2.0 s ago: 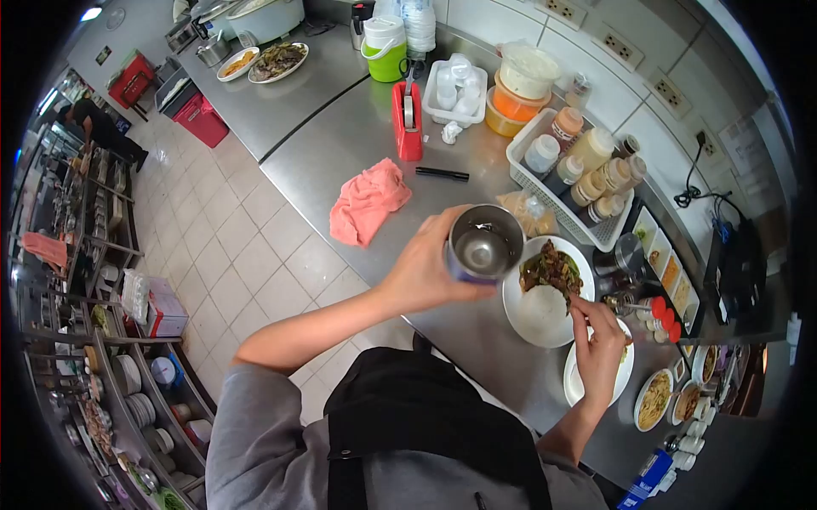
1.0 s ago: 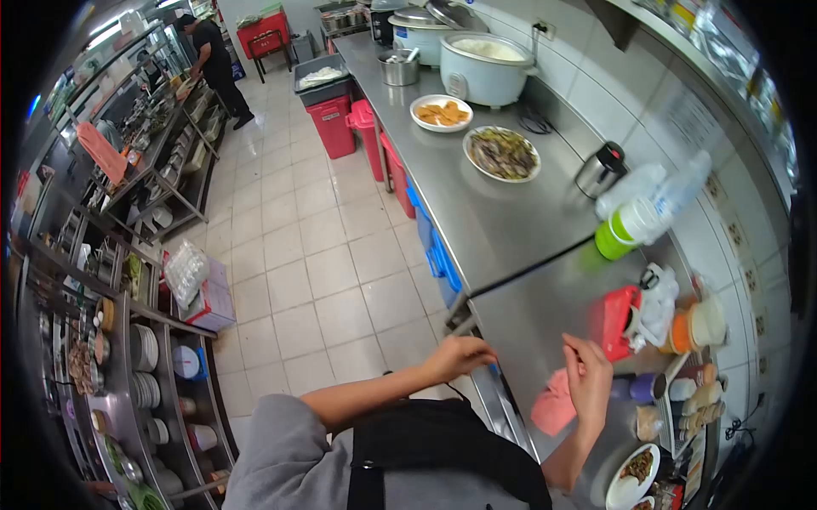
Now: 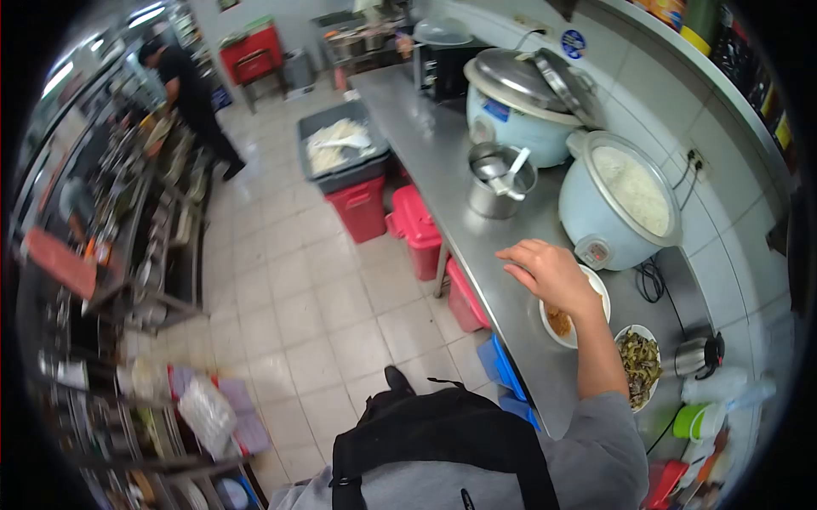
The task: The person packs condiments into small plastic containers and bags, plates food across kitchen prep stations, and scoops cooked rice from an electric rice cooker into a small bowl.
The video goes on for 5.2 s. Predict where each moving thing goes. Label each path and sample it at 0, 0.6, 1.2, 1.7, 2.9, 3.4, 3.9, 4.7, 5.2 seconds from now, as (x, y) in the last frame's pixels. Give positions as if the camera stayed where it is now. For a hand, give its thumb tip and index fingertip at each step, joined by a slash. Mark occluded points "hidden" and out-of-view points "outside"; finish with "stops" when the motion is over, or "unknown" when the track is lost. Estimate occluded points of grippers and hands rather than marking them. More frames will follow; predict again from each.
smaller steel rice cooker lid: (569, 87) (568, 89) (614, 109) (631, 177) (638, 183) stops
left hand: (334, 463)/(335, 466) (349, 247)/(344, 244) (342, 273)/(343, 270) (367, 243)/(370, 241) (341, 280)/(340, 277) (324, 306)/(326, 306) (395, 304)/(396, 303) (484, 451)/(484, 446) outside
right hand: (511, 266)/(505, 254) (590, 85)/(596, 71) (637, 92)/(640, 86) (655, 168)/(657, 161) (541, 59)/(543, 56) (513, 109)/(516, 96) (367, 486)/(372, 487) outside outside

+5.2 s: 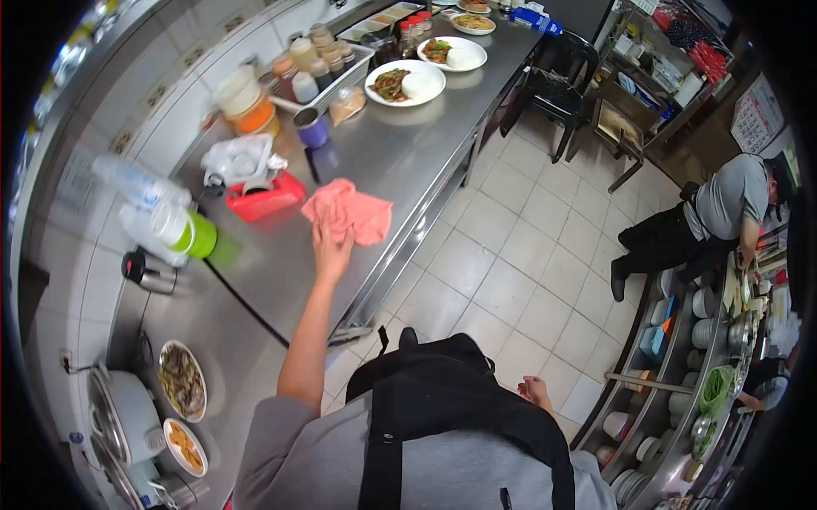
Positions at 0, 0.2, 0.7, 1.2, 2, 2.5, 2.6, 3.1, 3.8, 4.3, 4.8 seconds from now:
pink cloth: (350, 213) (379, 175) (428, 135) (366, 132) stops
plastic bag of tan crumbled topping: (347, 105) (347, 105) (347, 105) (347, 105) (352, 100) (312, 129) (279, 162) (228, 229) (230, 234) (237, 237) (237, 237)
red tape dispenser: (266, 198) (266, 198) (266, 198) (266, 198) (266, 198) (266, 198) (266, 198) (266, 198) (230, 200) stops
crumpled white tissue: (277, 162) (277, 162) (277, 162) (277, 162) (277, 162) (277, 162) (277, 162) (277, 162) (277, 162) (277, 159) (391, 191)
left hand: (356, 232)/(342, 215) (404, 176)/(389, 165) (432, 138)/(424, 125) (359, 105)/(348, 95) (352, 99)/(340, 91) (307, 124)/(302, 127) (277, 151)/(276, 158) (228, 214)/(220, 226) (256, 195)/(228, 204) (284, 158)/(275, 152) (380, 192)/(381, 186)
right hand: (524, 372)/(521, 373) (518, 367)/(520, 368) (574, 195)/(571, 196) (538, 119)/(536, 122) (515, 72)/(519, 75) (466, 57)/(467, 62) (458, 60)/(457, 64) (476, 70)/(475, 70) (469, 67)/(466, 66) (471, 69)/(468, 68) (461, 71)/(457, 69)

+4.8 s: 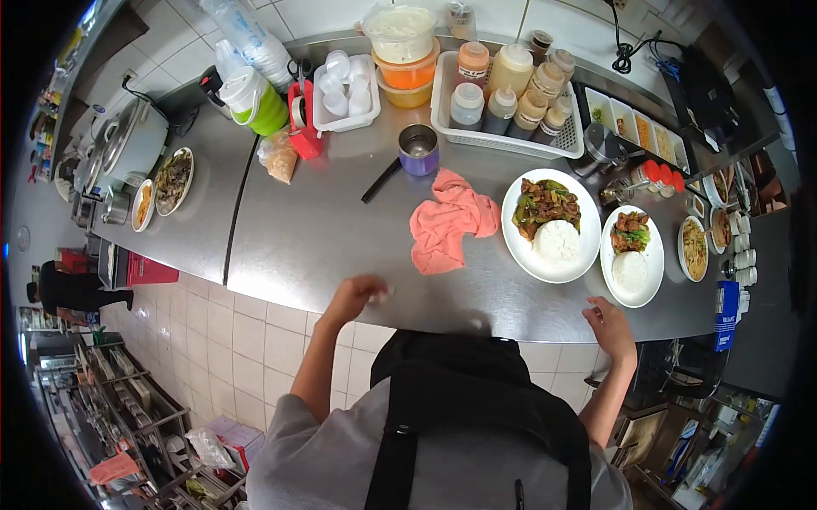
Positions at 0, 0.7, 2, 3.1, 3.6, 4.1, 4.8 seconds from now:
pink cloth: (451, 222) (449, 223) (416, 305) (415, 272) (437, 286) stops
crumpled white tissue: (379, 296) (333, 241) (279, 305) (331, 179) stops
left hand: (369, 287)/(378, 283) (326, 248)/(326, 235) (276, 310)/(272, 299) (436, 279)/(432, 269) (520, 317)/(503, 299) (593, 262)/(588, 260) (327, 121)/(315, 106)
right hand: (585, 310)/(590, 298) (437, 224)/(443, 204) (413, 320)/(393, 309) (636, 321)/(633, 315) (676, 315)/(673, 309) (670, 305)/(667, 300) (574, 255)/(569, 247)

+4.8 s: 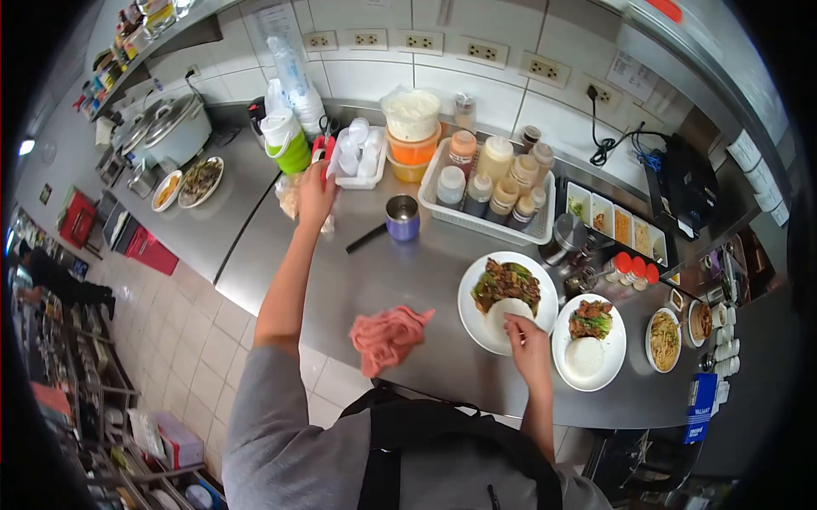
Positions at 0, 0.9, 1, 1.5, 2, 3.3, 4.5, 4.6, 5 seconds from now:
clear bag with a cup of red condiment: hidden (390, 98) (390, 98) (390, 98) (390, 98) (267, 88) (340, 244) (346, 245) (378, 283)
left hand: (332, 173)/(326, 159) (342, 148)/(342, 148) (339, 150)/(340, 149) (338, 141)/(338, 138) (354, 114)/(358, 105) (258, 85)/(297, 56) (358, 256)/(355, 249) (355, 257)/(351, 250) (368, 273)/(367, 254)
right hand: (512, 322)/(509, 315) (470, 239)/(469, 233) (465, 221)/(464, 215) (457, 193)/(455, 187) (438, 179)/(436, 173) (383, 189)/(379, 177) (358, 246)/(368, 234) (359, 264)/(369, 254) (383, 267)/(384, 257)

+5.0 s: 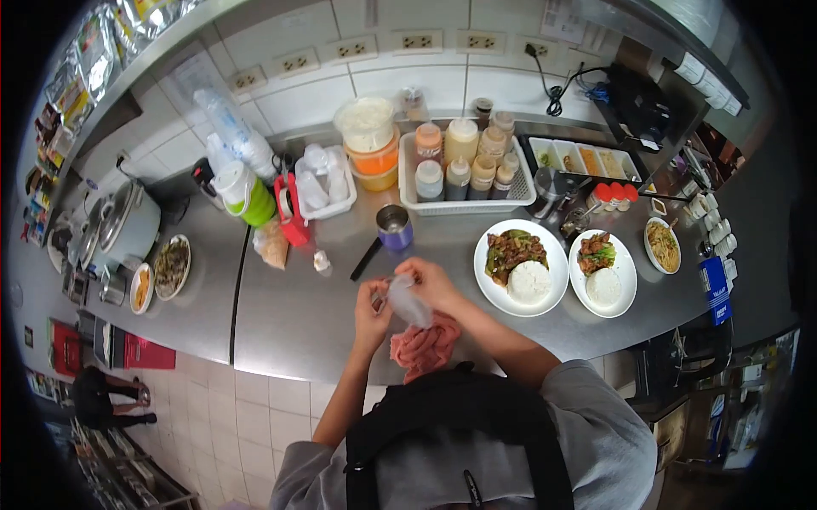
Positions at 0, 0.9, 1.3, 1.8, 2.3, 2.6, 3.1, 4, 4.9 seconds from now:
clear bag with a cup of red condiment: (403, 298) (397, 284) (392, 293) (379, 274) (387, 264) (390, 273) (427, 294) stops
left hand: (391, 294)/(383, 276) (380, 280)/(378, 260) (398, 298)/(391, 277) (392, 285)/(367, 254) (393, 269)/(373, 239) (392, 269)/(382, 255) (296, 177)/(297, 177) (295, 181)/(297, 177) (311, 150)/(313, 136)
right hand: (402, 282)/(399, 272) (392, 266)/(391, 259) (397, 285)/(402, 282) (394, 262)/(391, 261) (408, 248)/(400, 246) (405, 256)/(396, 243) (430, 271)/(432, 268) (440, 248)/(437, 245) (442, 255)/(440, 250)

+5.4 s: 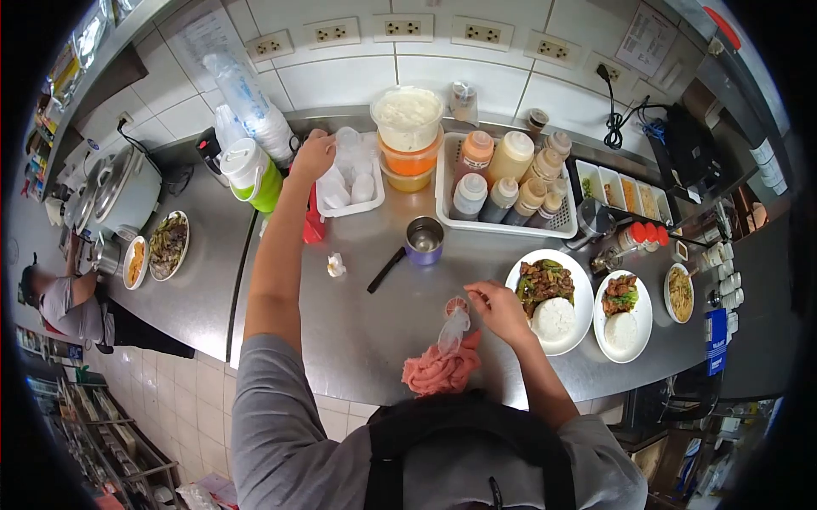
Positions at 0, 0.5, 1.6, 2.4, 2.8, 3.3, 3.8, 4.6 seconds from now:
small clear hinged-lid sauce cup: hidden (328, 138) (403, 215) (293, 290) (321, 309) (532, 293) (553, 306) (552, 288)
round condiment canister lid: (595, 215) (595, 215) (595, 215) (595, 215) (595, 215) (596, 217) (584, 215) (583, 197)
left hand: (331, 137)/(333, 131) (332, 135)/(331, 125) (393, 232)/(388, 215) (299, 294)/(282, 275) (341, 308)/(318, 292) (542, 300)/(528, 279) (563, 311)/(548, 290) (566, 300)/(547, 277)
right hand: (473, 293)/(470, 285) (472, 296)/(468, 289) (408, 226)/(404, 223) (357, 172)/(356, 181) (387, 210)/(384, 209) (610, 223)/(612, 213) (594, 232)/(585, 201) (604, 216)/(590, 186)

